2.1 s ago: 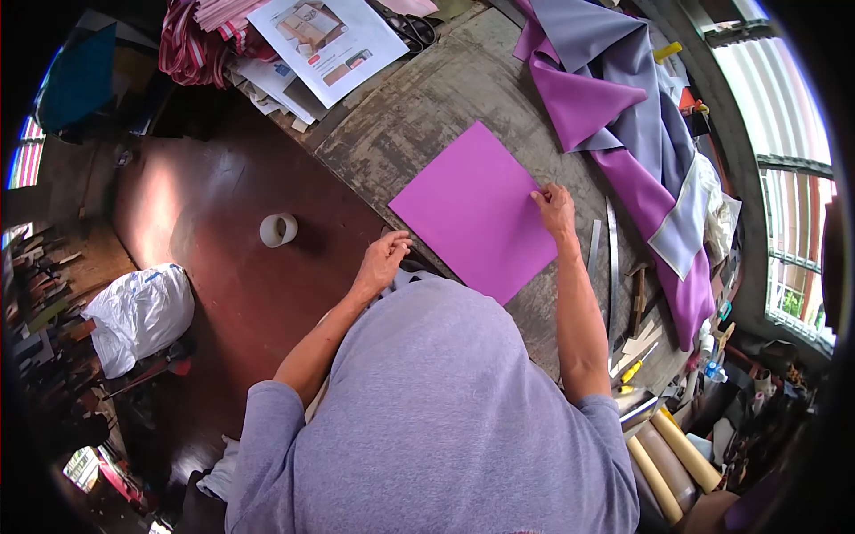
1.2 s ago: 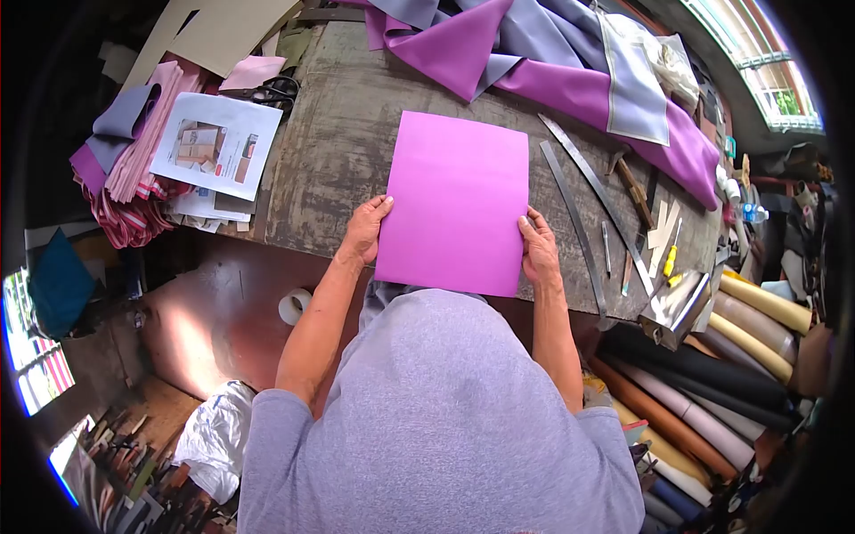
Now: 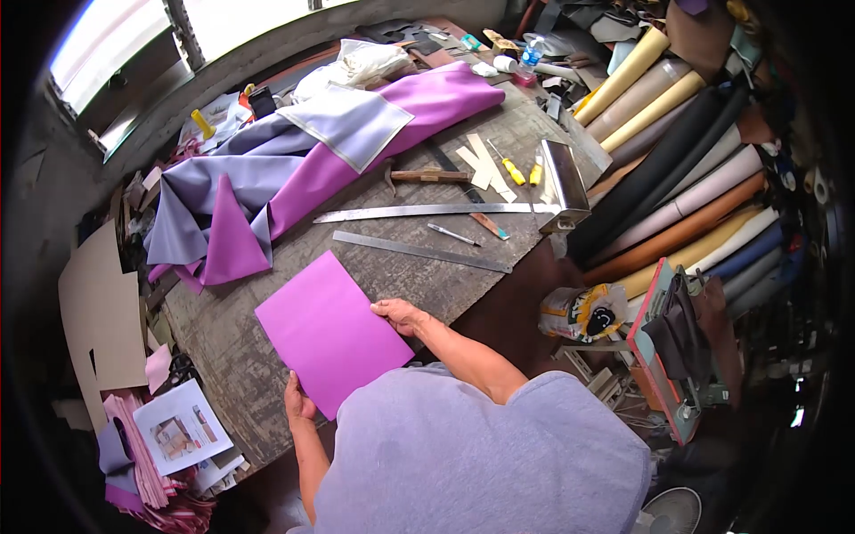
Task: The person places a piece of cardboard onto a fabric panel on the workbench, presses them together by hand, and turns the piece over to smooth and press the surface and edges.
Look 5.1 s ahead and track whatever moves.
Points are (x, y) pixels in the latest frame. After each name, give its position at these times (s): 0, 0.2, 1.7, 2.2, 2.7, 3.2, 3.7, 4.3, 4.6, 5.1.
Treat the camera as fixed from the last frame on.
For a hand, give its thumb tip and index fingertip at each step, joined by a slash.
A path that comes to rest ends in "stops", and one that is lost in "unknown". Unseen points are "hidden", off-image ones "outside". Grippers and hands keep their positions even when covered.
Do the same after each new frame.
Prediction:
purple fabric panel with cardboard backing: (333, 330) (337, 330) (310, 361) (308, 369) (308, 369) (308, 369) hidden hidden hidden hidden
left hand: (291, 370)/(301, 365) (291, 370)/(301, 365) (252, 382)/(257, 381) (237, 390)/(231, 390) (319, 316)/(307, 302) (518, 279)/(521, 266) (642, 262)/(638, 268) (644, 235)/(645, 236) (648, 232)/(645, 236) (655, 220)/(655, 225)
right hand: (370, 304)/(368, 311) (371, 304)/(369, 310) outside outside (770, 453)/(772, 422) (761, 295)/(773, 286) (624, 279)/(621, 276) (631, 242)/(632, 234) (638, 236)/(638, 230) (636, 241)/(646, 228)

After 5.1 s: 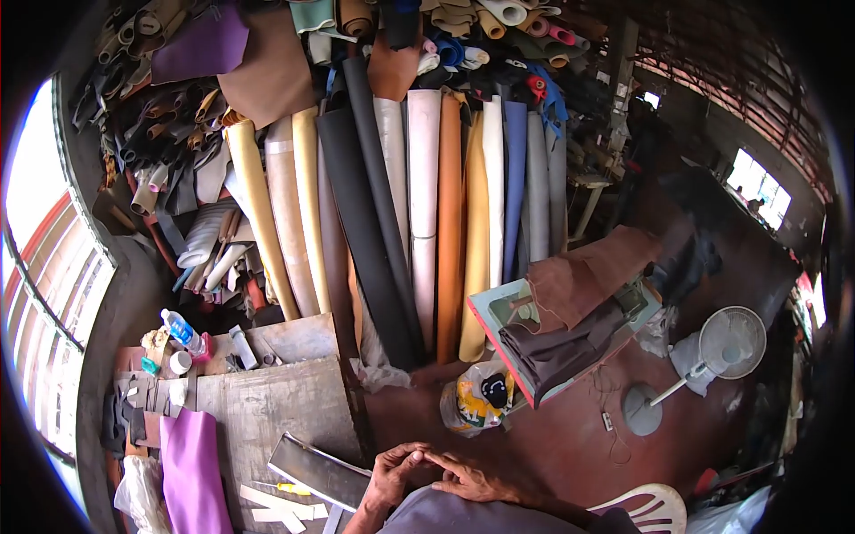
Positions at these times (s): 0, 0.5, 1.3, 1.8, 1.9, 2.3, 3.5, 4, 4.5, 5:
left hand: (420, 454)/(427, 446) (428, 447)/(432, 443) (425, 449)/(432, 442) (429, 449)/(436, 444) (429, 451)/(436, 445) (426, 454)/(433, 452) (442, 473)/(448, 465) (445, 484)/(451, 470) (445, 482)/(452, 463) (447, 476)/(451, 463)
right hand: (433, 486)/(425, 452) (437, 486)/(433, 443) (442, 492)/(430, 449) (448, 481)/(439, 447) (449, 483)/(439, 448) (445, 492)/(432, 454) (452, 476)/(444, 450) (445, 488)/(435, 460) stops

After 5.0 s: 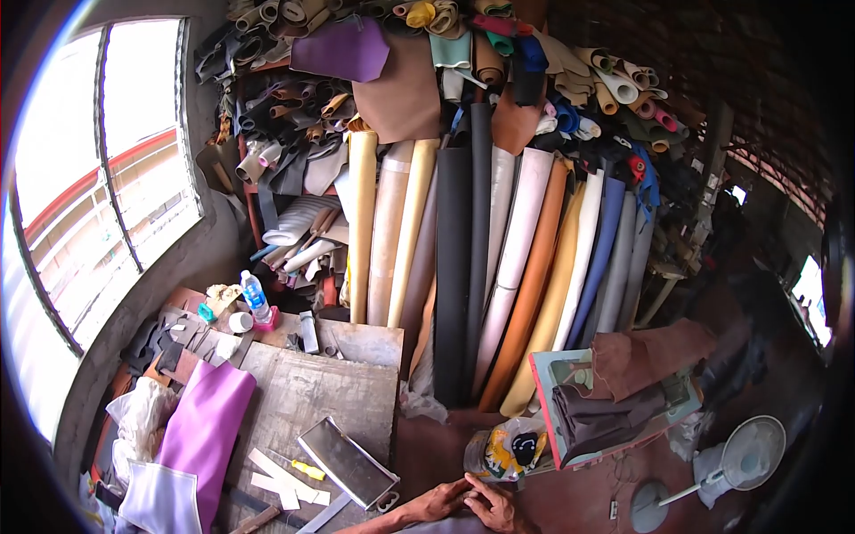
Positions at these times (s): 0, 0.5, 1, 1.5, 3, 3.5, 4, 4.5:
left hand: (472, 496)/(478, 487) (472, 491)/(475, 486) (461, 501)/(469, 496) (475, 507)/(478, 497) (668, 514)/(674, 512) (712, 483)/(712, 485) (731, 487)/(729, 491) (747, 499)/(744, 502)
right hand: (468, 500)/(468, 475) (465, 499)/(466, 472) (462, 507)/(464, 478) (477, 511)/(482, 478) (692, 506)/(698, 494) (727, 472)/(728, 468) (740, 481)/(744, 478) (756, 492)/(756, 488)

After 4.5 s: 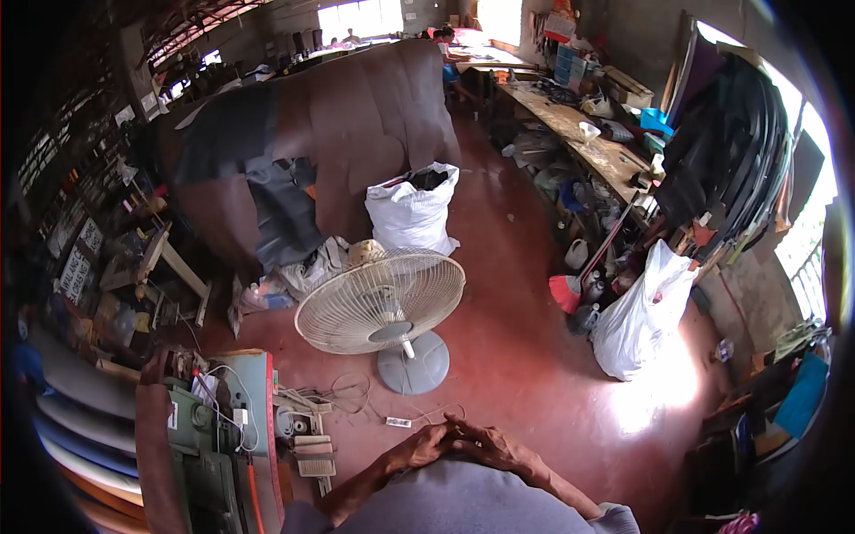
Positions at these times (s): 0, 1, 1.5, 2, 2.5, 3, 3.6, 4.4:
left hand: (460, 443)/(465, 428) (397, 414)/(401, 422) (389, 399)/(399, 399) (402, 401)/(407, 402) (460, 402)/(463, 403) (584, 413)/(580, 423) (676, 461)/(672, 465) (698, 508)/(699, 509)
right hand: (456, 445)/(450, 415) (400, 427)/(402, 395) (389, 426)/(393, 394) (399, 425)/(408, 390) (462, 436)/(473, 400) (602, 458)/(613, 436) (683, 477)/(685, 470) outside

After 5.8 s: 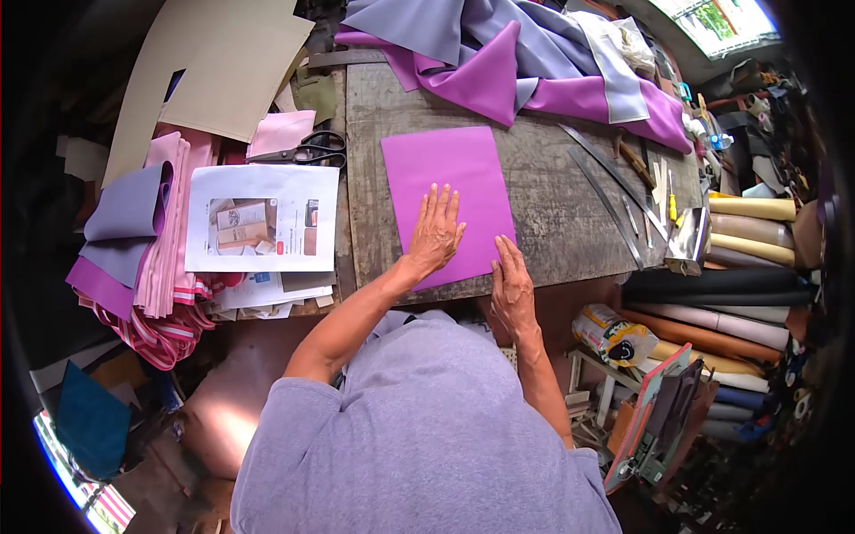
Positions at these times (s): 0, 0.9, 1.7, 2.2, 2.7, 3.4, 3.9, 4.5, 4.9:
purple fabric panel with cardboard backing: (449, 202) (448, 205) (446, 204) (446, 202) (446, 201) (520, 178) (490, 218) (492, 209) (494, 207)
left hand: (463, 224)/(454, 191) (456, 156)/(441, 133) (420, 158)/(398, 131) (447, 263)/(437, 231) (418, 241)/(393, 224) (564, 194)/(560, 192) (467, 238)/(464, 226) (463, 241)/(465, 209) (466, 242)/(466, 209)
right hand: (497, 264)/(500, 239) (461, 153)/(459, 131) (475, 233)/(482, 197) (485, 251)/(492, 218) (487, 246)/(496, 214) (541, 258)/(553, 228) (538, 257)/(536, 251) (553, 237)/(552, 242) (543, 234)/(561, 216)

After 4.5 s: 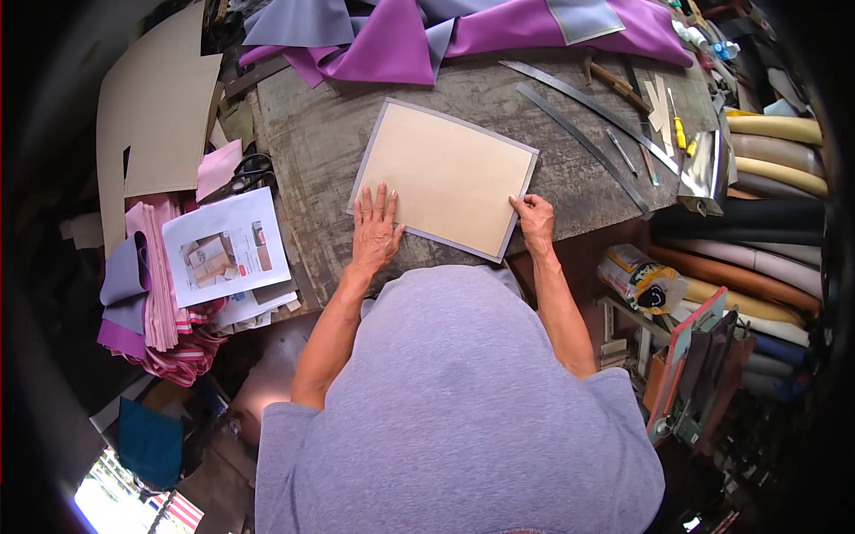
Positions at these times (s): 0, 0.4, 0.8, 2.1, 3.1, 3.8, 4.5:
purple fabric panel with cardboard backing: (445, 176) (441, 174) (445, 171) (448, 176) (434, 177) (429, 176) (425, 177)
left hand: (402, 225)/(394, 192) (402, 226)/(394, 192) (414, 150)/(412, 120) (399, 190)/(391, 156) (423, 207)/(424, 179) (416, 210)/(419, 183) (378, 210)/(374, 181)
right hand: (511, 197)/(514, 202) (491, 199)/(508, 174) (433, 156)/(440, 129) (449, 188)/(468, 158) (420, 243)/(429, 205) (471, 253)/(481, 224) (468, 251)/(481, 221)

